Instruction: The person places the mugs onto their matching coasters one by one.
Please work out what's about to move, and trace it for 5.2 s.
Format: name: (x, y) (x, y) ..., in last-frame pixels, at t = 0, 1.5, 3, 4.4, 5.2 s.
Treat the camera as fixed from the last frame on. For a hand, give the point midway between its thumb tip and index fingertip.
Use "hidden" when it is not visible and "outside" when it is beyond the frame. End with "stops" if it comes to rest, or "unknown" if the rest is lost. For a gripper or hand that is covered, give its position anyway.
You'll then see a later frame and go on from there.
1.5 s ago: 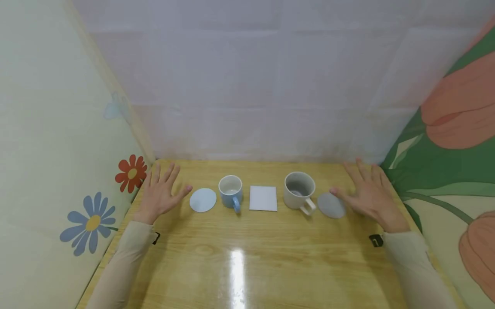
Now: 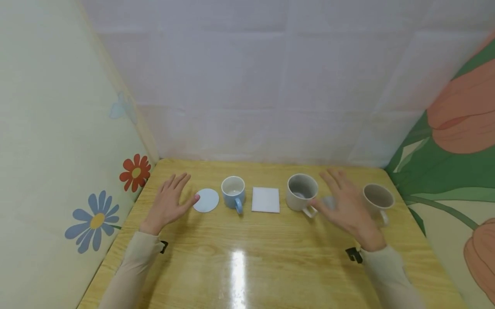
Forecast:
left hand: (196, 187) (198, 191) (203, 198) (201, 201) (200, 201)
right hand: (321, 187) (298, 197) (280, 203) (261, 206) (255, 207)

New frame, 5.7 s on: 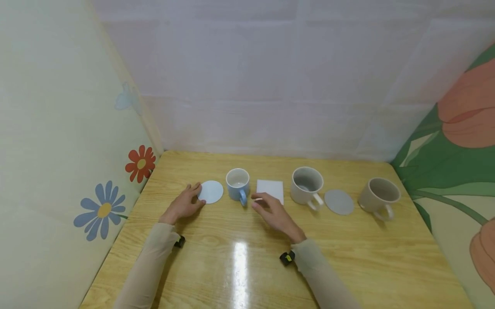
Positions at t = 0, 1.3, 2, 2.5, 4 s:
right hand: (256, 201) (249, 201) (245, 202) stops

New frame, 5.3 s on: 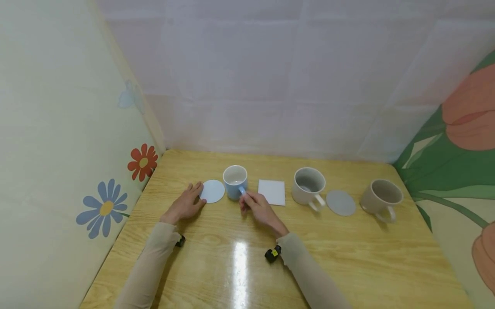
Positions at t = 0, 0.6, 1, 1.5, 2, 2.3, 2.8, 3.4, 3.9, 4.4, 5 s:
small blue mug with white interior: (236, 182) (233, 179) (232, 178) (231, 176) (227, 176) (225, 175) (224, 175) (222, 174) (219, 175) stops
right hand: (245, 200) (243, 198) (242, 197) (240, 197) (236, 195) (234, 196) (231, 195) (229, 195) (226, 196) (224, 197) (222, 197)

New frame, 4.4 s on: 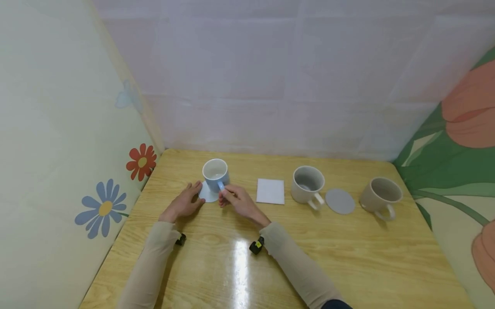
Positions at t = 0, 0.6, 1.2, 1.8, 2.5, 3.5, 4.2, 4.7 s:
small blue mug with white interior: (216, 174) (215, 176) (212, 176) (212, 177) (209, 180) stops
right hand: (223, 196) (221, 197) (217, 198) (216, 198) stops

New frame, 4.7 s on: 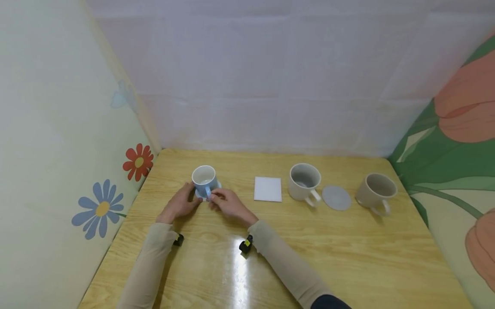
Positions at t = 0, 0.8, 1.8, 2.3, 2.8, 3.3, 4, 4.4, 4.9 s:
left hand: (203, 189) (202, 191) (192, 187) (196, 184) (201, 181) (206, 180) (215, 177) (222, 176) (233, 176)
right hand: (211, 199) (221, 195) (237, 189) (245, 186) (253, 185) (265, 182) (278, 179) (288, 178) (300, 178)

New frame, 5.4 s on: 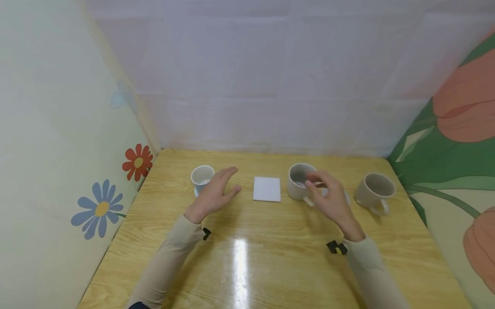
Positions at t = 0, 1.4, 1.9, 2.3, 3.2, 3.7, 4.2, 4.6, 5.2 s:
left hand: (242, 179) (256, 188) (258, 188) stops
right hand: (311, 182) (326, 195) (324, 195) (322, 198) (317, 199) (316, 197) (315, 199) (317, 199) (320, 200)

